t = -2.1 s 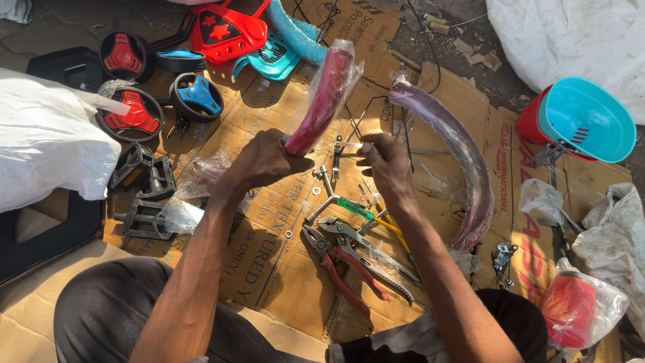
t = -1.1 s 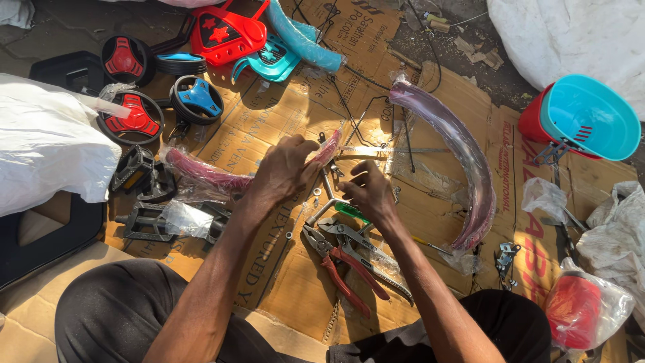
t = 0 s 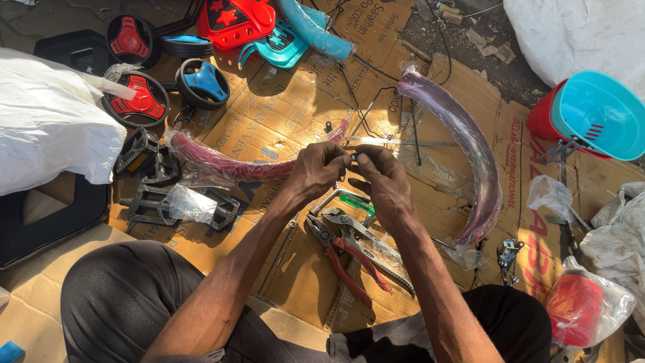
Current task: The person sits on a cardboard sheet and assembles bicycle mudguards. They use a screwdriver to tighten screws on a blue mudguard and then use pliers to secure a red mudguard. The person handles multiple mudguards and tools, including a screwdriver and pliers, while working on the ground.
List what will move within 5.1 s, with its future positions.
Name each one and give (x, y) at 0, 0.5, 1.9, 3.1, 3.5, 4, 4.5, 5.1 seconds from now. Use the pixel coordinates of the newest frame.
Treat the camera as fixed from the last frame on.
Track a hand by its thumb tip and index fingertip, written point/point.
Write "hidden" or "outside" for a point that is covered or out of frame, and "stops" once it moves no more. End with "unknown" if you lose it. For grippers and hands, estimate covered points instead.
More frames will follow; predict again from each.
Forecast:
red mudguard in clear plastic wrap: (257, 169) (257, 169) (335, 140) (332, 133) (335, 131) (343, 129) (351, 114) (328, 58)
small silver screw: (353, 157) (353, 164) (382, 119) (375, 133) (358, 128) (361, 132) hidden hidden
left hand: (349, 160)/(345, 164) (348, 163)/(344, 168) (329, 109)/(320, 152) (318, 88)/(323, 123) (323, 89)/(328, 121) (332, 97)/(334, 125) (370, 127)/(354, 89) (325, 80)/(312, 28)
right hand: (359, 161)/(354, 157) (357, 168)/(346, 160) (378, 124)/(380, 115) (374, 140)/(379, 129) (367, 136)/(370, 129) (368, 135)/(373, 132) (381, 118)/(382, 102) (364, 67)/(366, 46)

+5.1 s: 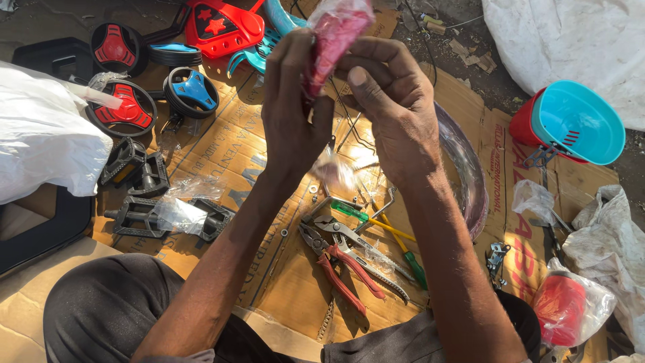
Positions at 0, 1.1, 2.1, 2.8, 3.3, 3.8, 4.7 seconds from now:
red mudguard in clear plastic wrap: (322, 71) (301, 241) (293, 248) (293, 246) (296, 245) (299, 243) (303, 247)
left hand: (318, 91)/(306, 41) (341, 184)/(346, 181) (336, 196)/(337, 192) (328, 200)/(334, 195) (328, 200)/(335, 197) (338, 187)/(338, 191) (337, 187)/(337, 194)
right hand: (356, 79)/(358, 58) (346, 180)/(338, 172) (345, 193)/(345, 187) (341, 192)/(343, 186) (338, 189)/(343, 182) (340, 192)/(347, 187) (338, 190)/(341, 184)

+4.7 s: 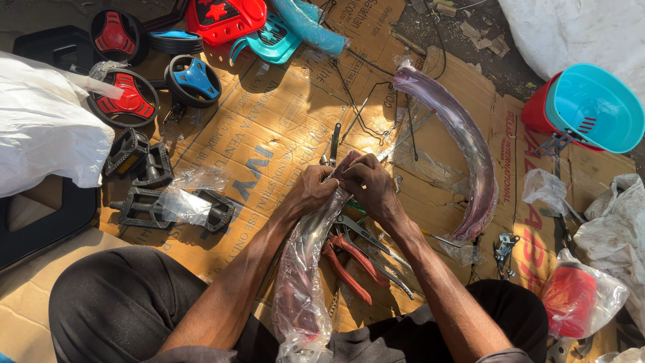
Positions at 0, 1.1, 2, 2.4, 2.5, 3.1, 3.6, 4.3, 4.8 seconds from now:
black V-shaped wire mudguard stay: (383, 83) (391, 48) (360, 185) (340, 184) (337, 177) (342, 179) (346, 182) (348, 180) (342, 184)
right hand: (342, 182)/(345, 176) (448, 127)/(446, 122) (502, 101)/(458, 109) (436, 75)/(414, 80) (419, 76)/(399, 85) (365, 91)/(351, 105) (343, 97)/(327, 109) (357, 82)/(343, 92) (346, 97)/(334, 110)

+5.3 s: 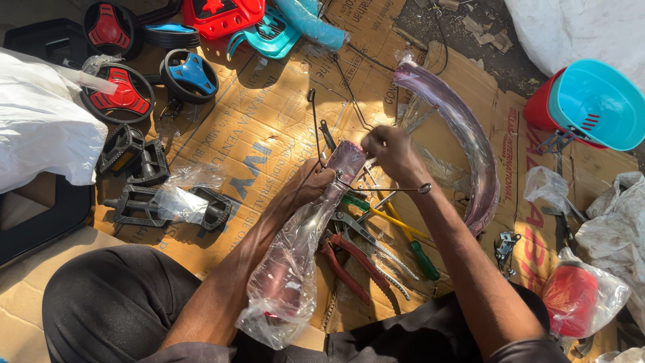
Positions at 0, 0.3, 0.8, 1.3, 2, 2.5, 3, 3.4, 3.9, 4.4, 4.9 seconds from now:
left hand: (331, 171)/(321, 183) (333, 171)/(324, 182) (334, 173)/(334, 181) stops
right hand: (365, 140)/(364, 148) (362, 187)/(360, 182) (361, 175)/(365, 173) (356, 171)/(354, 165) (347, 176)/(340, 167) (346, 177)/(348, 171) stops

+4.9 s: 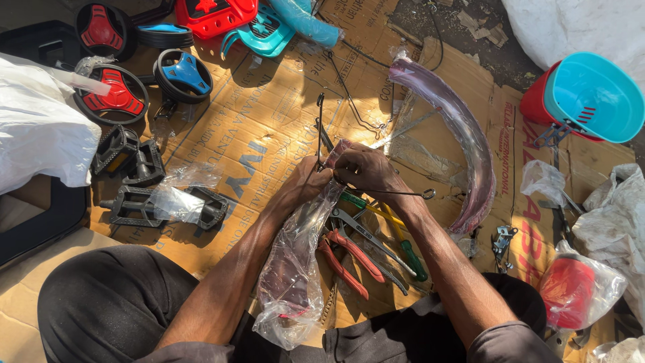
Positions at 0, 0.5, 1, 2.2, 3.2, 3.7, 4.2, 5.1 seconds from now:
red mudguard in clear plastic wrap: (299, 232) (303, 223) (302, 219) (310, 198) (332, 116) (314, 93) (305, 82) (305, 61)
black V-shaped wire mudguard stay: (332, 173) (330, 164) (328, 163) (318, 133) (343, 106) (309, 90) (298, 79) (299, 71)
screwdriver with bright green handle and yellow shaft: (384, 214) (384, 214) (384, 214) (384, 214) (384, 214) (384, 214) (378, 168) (381, 170)
left hand: (330, 169)/(328, 179) (331, 163)/(329, 173) (329, 160)/(327, 168) (318, 135)/(326, 137) (358, 127)/(326, 88) (331, 117)/(333, 83) (328, 109)/(323, 75) (311, 76)/(326, 76)
right hand: (338, 172)/(340, 169) (338, 166)/(338, 162) (335, 162)/(333, 157) (357, 119)/(360, 106) (341, 69)/(379, 70) (355, 117)/(367, 119) (382, 126)/(389, 116) (402, 234)/(410, 193)

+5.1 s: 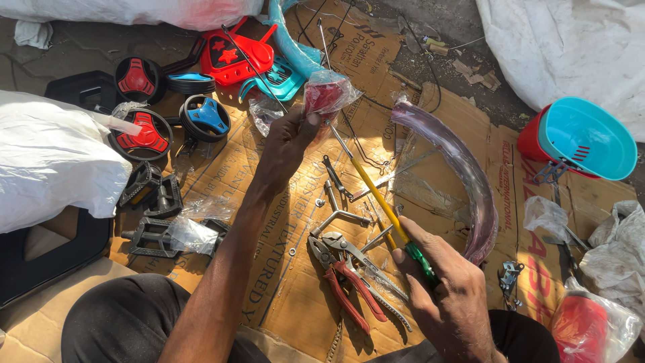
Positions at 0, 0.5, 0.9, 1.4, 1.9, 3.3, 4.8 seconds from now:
red mudguard in clear plastic wrap: (312, 105) (310, 104) (311, 110) (310, 109) (304, 110) (303, 111) (310, 119)
screwdriver with bright green handle and yellow shaft: (380, 199) (375, 201) (371, 206) (370, 203) (360, 202) (351, 203) (352, 210)
left hand: (317, 117)/(331, 116) (324, 127)/(328, 108) (322, 128)/(330, 118) (313, 120)/(326, 116) (311, 119)/(323, 116) (309, 120)/(321, 117) (298, 110)/(325, 128)
right hand: (401, 258)/(407, 220) (390, 253)/(395, 219) (384, 256)/(394, 235) (401, 247)/(393, 234) (396, 241)/(377, 238) (366, 263)/(375, 242) (369, 262)/(377, 248)

